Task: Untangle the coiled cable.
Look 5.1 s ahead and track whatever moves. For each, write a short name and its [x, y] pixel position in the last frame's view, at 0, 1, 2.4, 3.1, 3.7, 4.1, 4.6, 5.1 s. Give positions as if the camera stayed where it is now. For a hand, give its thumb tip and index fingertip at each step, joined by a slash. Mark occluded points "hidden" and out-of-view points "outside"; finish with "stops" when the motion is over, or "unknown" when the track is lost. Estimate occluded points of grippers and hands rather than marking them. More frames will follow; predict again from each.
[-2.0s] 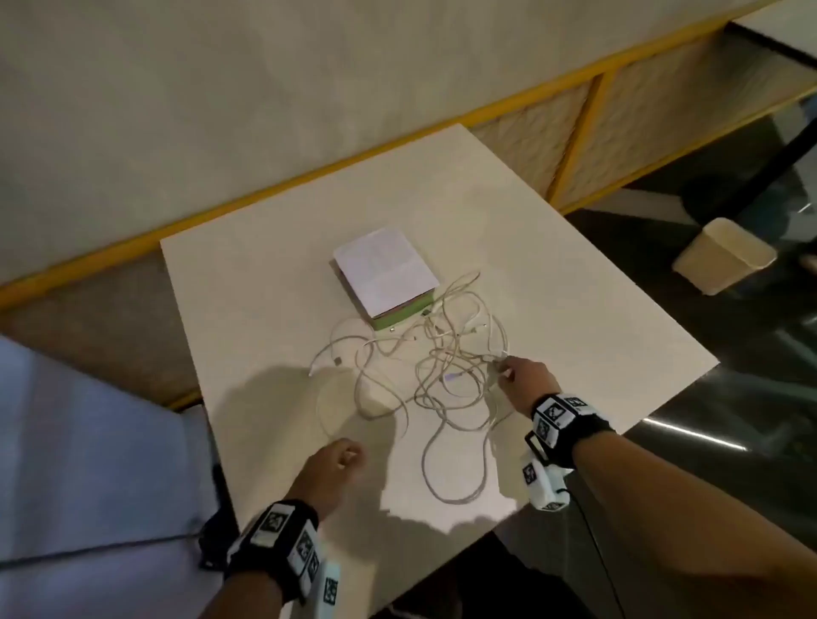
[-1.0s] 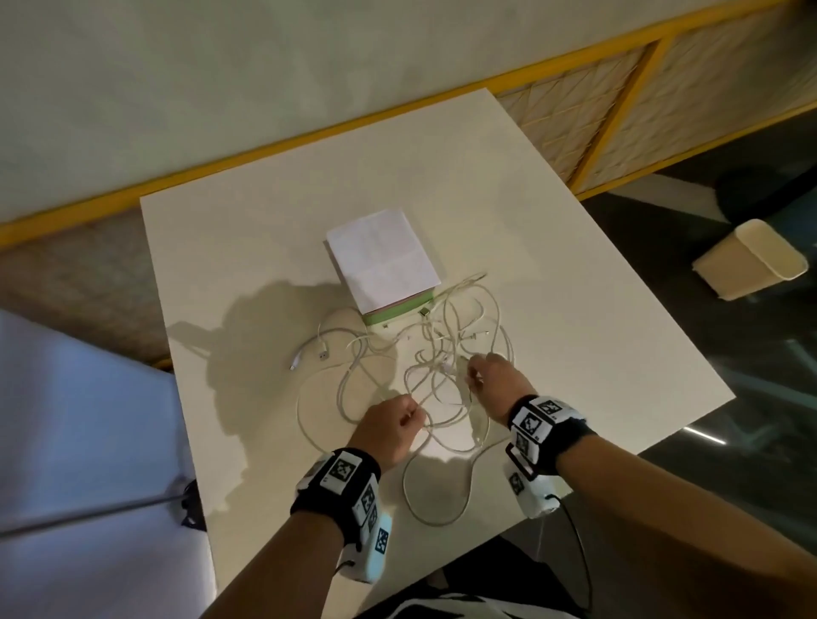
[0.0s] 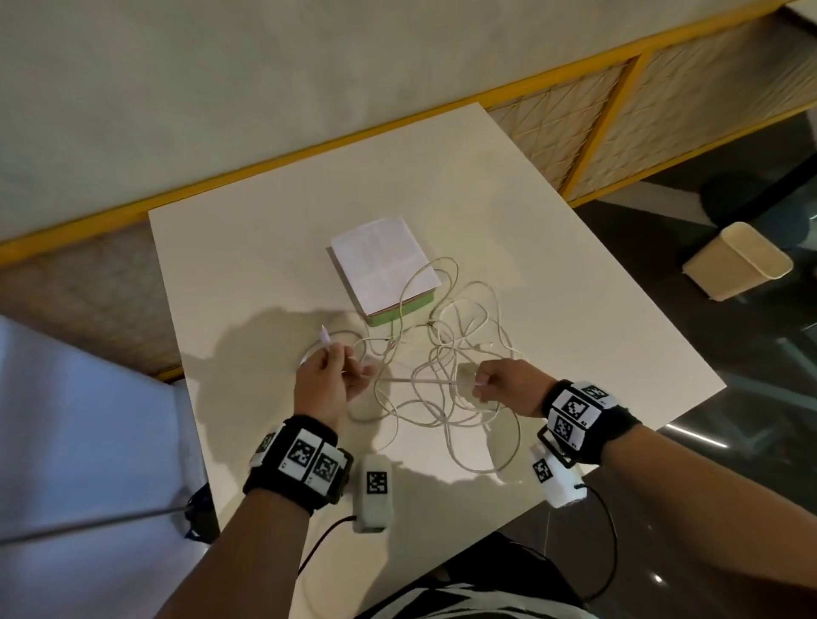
bunch of white cables: [431, 368] [405, 363] [362, 371] [378, 374] [401, 386] [406, 382] [381, 371] [389, 381]
left hand: [336, 343]/[353, 355] [209, 351]/[228, 364] [221, 317]/[246, 331] [309, 315]/[305, 325] [222, 374]/[242, 378] [198, 400]/[218, 406] [338, 342]/[362, 362] [325, 349]/[335, 348]
right hand: [476, 393]/[487, 394] [451, 375]/[466, 381] [391, 367]/[398, 376] [359, 368]/[371, 387] [520, 415]/[529, 419] [495, 353]/[502, 340] [399, 344]/[384, 336] [410, 436]/[396, 423]

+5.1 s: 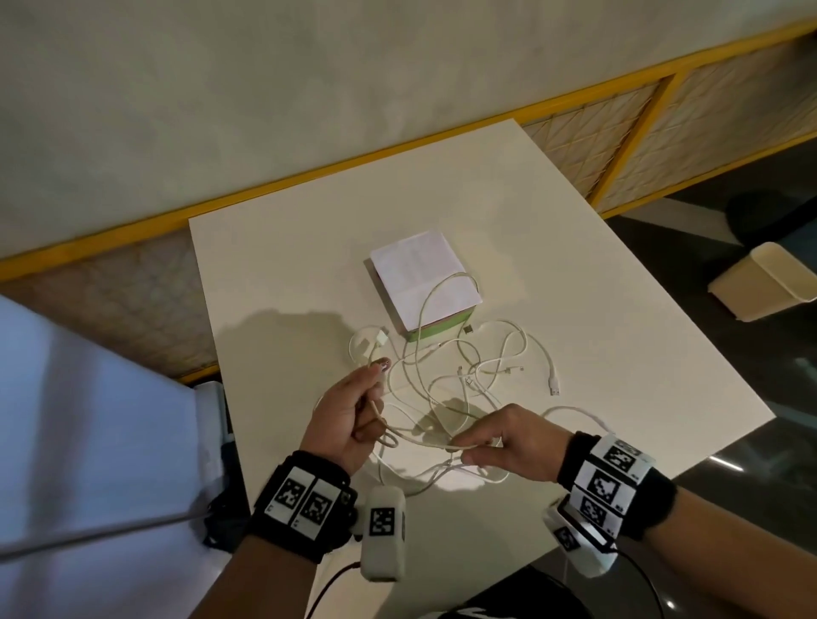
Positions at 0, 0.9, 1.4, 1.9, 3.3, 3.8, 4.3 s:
bunch of white cables: [440, 402] [411, 409] [441, 411] [438, 410] [436, 415] [447, 416] [455, 425]
left hand: [378, 367]/[387, 366] [343, 438]/[347, 450] [329, 441]/[334, 442] [339, 444]/[344, 448] [305, 378]/[328, 399] unknown
right hand: [461, 460]/[445, 445] [436, 315]/[422, 306] [551, 424]/[561, 440] [484, 350]/[462, 330] [418, 459]/[435, 470] [519, 426]/[549, 442] [523, 448]/[526, 432]

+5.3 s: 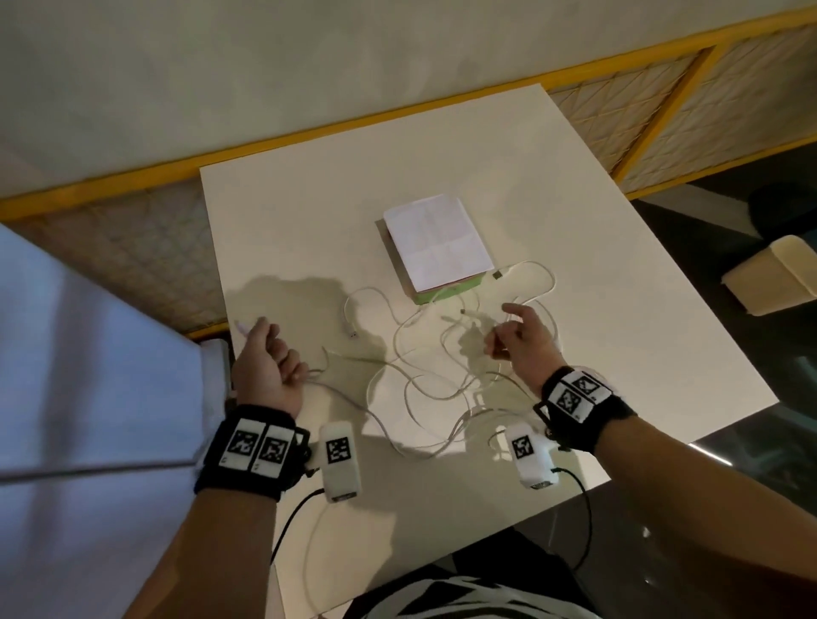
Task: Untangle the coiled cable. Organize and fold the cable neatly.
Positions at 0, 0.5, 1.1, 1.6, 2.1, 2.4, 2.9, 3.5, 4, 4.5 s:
bunch of white cables: [428, 374] [456, 366] [437, 388] [451, 390] [454, 387] [432, 382] [428, 385] [413, 386] [406, 391] [413, 377]
left hand: [268, 320]/[278, 334] [360, 324]/[374, 343] [189, 345]/[209, 369] [156, 360]/[175, 373] [202, 377]/[205, 401] [214, 375]/[215, 400] [220, 366]/[239, 369] [242, 396]/[261, 402] [264, 381]/[279, 385] [377, 319]/[366, 335]
right hand: [503, 329]/[498, 318] [401, 381]/[404, 367] [513, 277]/[511, 297] [596, 253]/[617, 274] [559, 400]/[549, 386] [491, 346]/[495, 349] [507, 332]/[510, 334] [462, 316]/[474, 317] [469, 309]/[472, 325] [417, 315]/[417, 335]

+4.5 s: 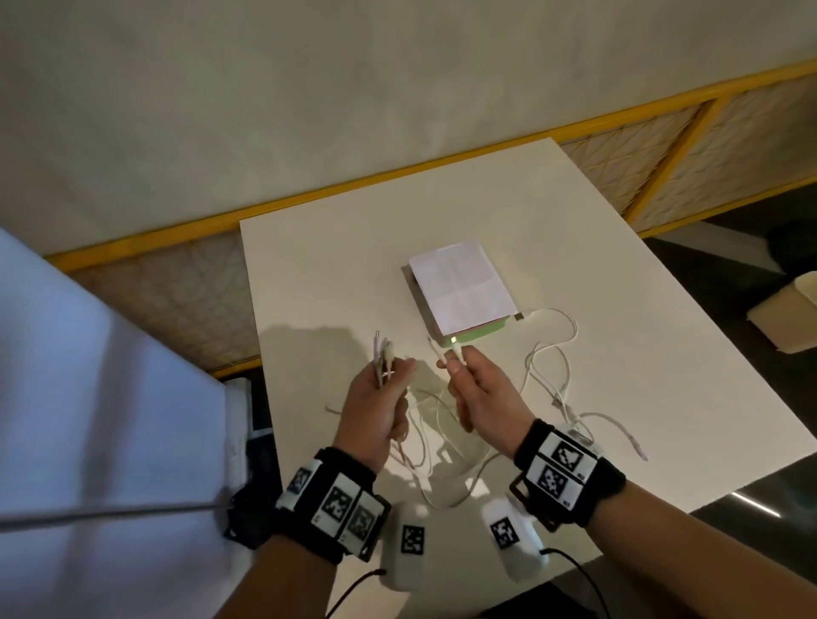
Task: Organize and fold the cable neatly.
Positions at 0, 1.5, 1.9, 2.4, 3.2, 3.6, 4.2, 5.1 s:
bunch of white cables: [447, 421] [463, 414] [464, 424] [425, 405] [449, 387] [447, 393] [467, 382] [491, 377]
left hand: [411, 364]/[402, 380] [224, 335]/[241, 355] [263, 347]/[274, 366] [245, 348]/[260, 371] [329, 379]/[304, 375] [448, 411]/[443, 391] [366, 388]/[332, 425] [501, 385]/[481, 385]
right hand: [449, 360]/[450, 379] [538, 413]/[547, 421] [531, 413]/[519, 355] [388, 409]/[424, 424] [443, 381]/[458, 386] [441, 385]/[453, 383] [502, 366]/[530, 390] [503, 368]/[500, 371]

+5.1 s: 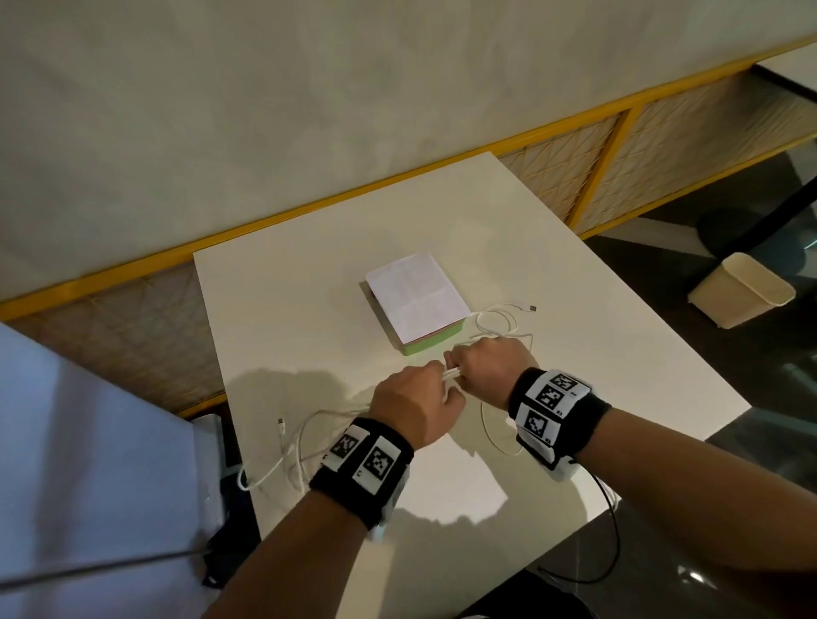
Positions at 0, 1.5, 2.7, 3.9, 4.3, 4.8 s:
bunch of white cables: [447, 376] [424, 374] [428, 382] [424, 388] [419, 398] [461, 366]
left hand: [456, 382]/[438, 385] [485, 357]/[475, 320] [410, 373]/[387, 393] [425, 375]/[411, 385] [427, 393]/[419, 411] [398, 401]/[383, 425]
right hand: [457, 366]/[456, 370] [495, 323]/[482, 327] [513, 367]/[543, 380] [448, 421]/[431, 335] [419, 395]/[428, 389] [528, 314]/[554, 332]

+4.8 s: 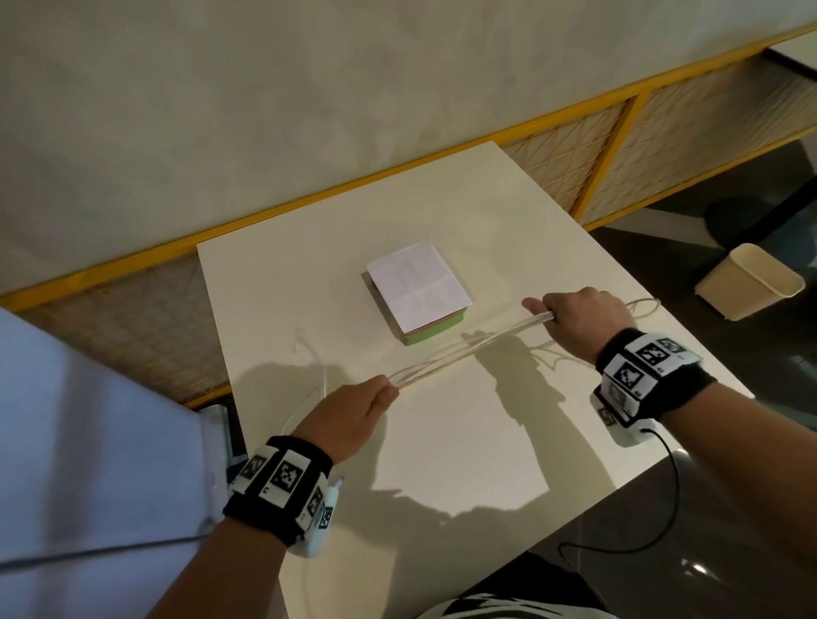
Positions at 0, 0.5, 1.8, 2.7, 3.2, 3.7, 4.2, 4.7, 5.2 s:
bunch of white cables: [460, 354] [461, 379] [460, 365] [540, 378] [495, 373] [498, 365] [522, 386] [510, 389] [476, 426]
left hand: [396, 388]/[381, 411] [418, 389]/[404, 404] [372, 383]/[353, 411] [397, 366]/[380, 392] [372, 414]/[357, 446] [383, 423]/[371, 457] [387, 429]/[368, 450] [361, 396]/[359, 420] [414, 427]/[398, 377]
right hand: [527, 301]/[554, 320] [527, 397]/[514, 326] [520, 335]/[550, 353] [394, 373]/[395, 352] [421, 336]/[433, 344] [444, 357]/[461, 343] [362, 402]/[393, 409] [361, 387]/[376, 396] [357, 361]/[389, 378]

